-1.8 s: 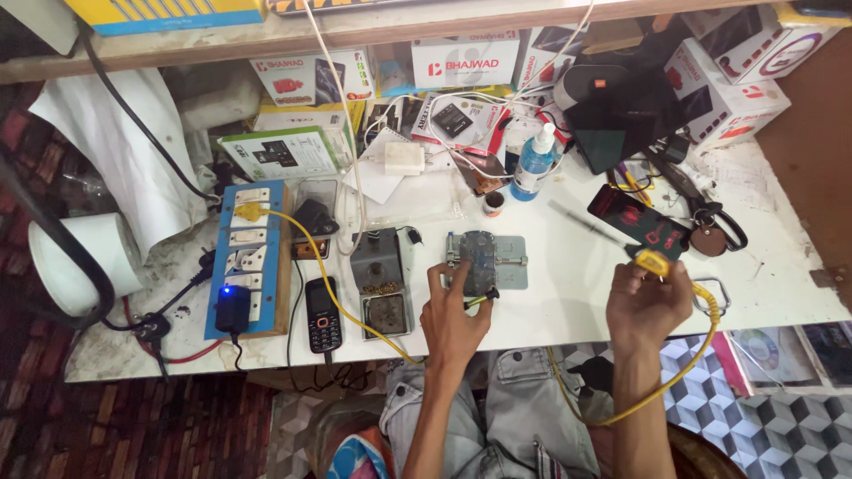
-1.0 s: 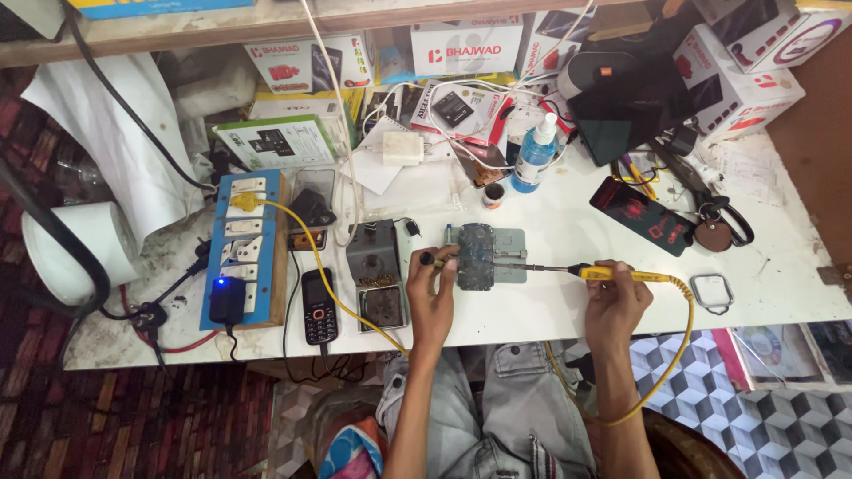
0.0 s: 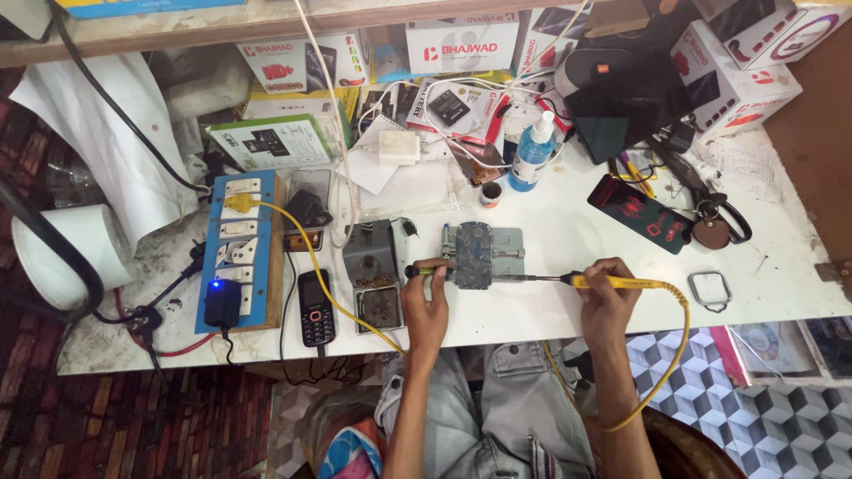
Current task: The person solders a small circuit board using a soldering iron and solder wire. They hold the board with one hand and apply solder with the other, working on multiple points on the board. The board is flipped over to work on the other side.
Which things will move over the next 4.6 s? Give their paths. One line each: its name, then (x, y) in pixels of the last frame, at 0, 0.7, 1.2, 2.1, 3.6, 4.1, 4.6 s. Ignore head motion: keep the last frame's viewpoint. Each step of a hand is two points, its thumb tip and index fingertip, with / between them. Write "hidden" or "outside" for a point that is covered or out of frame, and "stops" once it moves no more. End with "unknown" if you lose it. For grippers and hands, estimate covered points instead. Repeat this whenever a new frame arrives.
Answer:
yellow soldering iron: (582, 281) (581, 276) (581, 277) (540, 278) (559, 266) (578, 286) (573, 286)
left hand: (440, 268)/(448, 266) (438, 267)/(445, 264) (438, 266)/(445, 265) (438, 267)/(446, 267) (440, 269)/(443, 267) (441, 269)/(443, 269) (440, 271)/(438, 285)
right hand: (589, 270)/(594, 271) (577, 274)/(582, 267) (580, 274)/(583, 269) (528, 275)/(538, 273) (547, 264)/(556, 259) (579, 281)/(578, 276) (570, 285)/(570, 280)

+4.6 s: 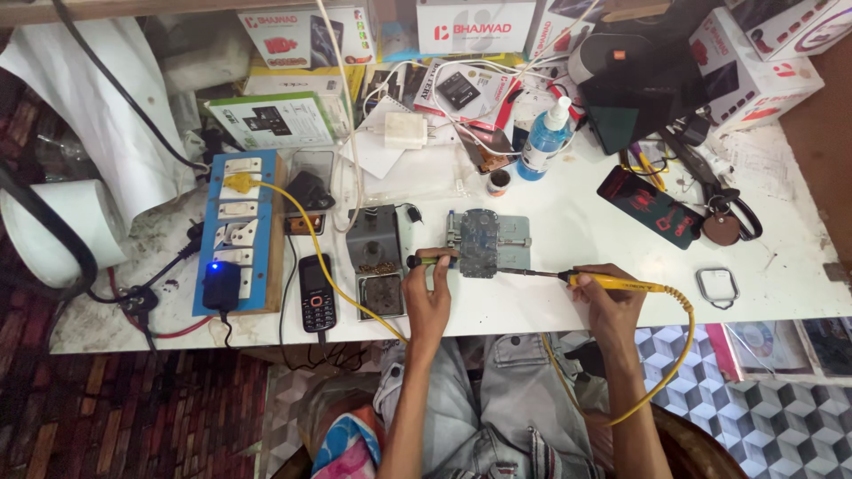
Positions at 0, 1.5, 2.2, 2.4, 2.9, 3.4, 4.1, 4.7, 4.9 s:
yellow soldering iron: (580, 278) (581, 277) (581, 278) (581, 279) (580, 276) (581, 278) (579, 277) (592, 270) (609, 255)
small green and black screwdriver: (426, 261) (429, 259) (379, 277) (381, 274) (387, 268) (380, 267) (450, 241) (475, 254) (482, 268)
left hand: (445, 259)/(442, 273) (446, 256)/(452, 253) (382, 277)/(375, 278) (388, 276)/(377, 278) (381, 274)/(380, 269) (390, 266)/(382, 266) (469, 243)/(461, 246) (468, 262)/(471, 250) (467, 274)/(475, 261)
right hand: (578, 277)/(578, 271) (585, 273)/(581, 269) (584, 274)/(581, 270) (585, 273)/(580, 270) (585, 274)/(580, 269) (585, 273)/(579, 268) (584, 274)/(580, 270) (598, 269)/(593, 266) (614, 251)/(610, 247)

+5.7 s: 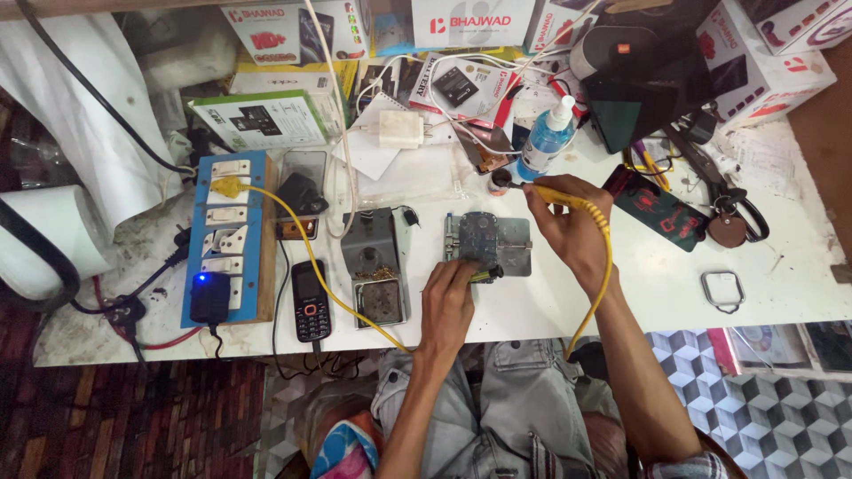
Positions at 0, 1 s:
yellow soldering iron: (541, 192) (600, 282)
right hand: (526, 187)/(533, 184) (609, 279)/(604, 273)

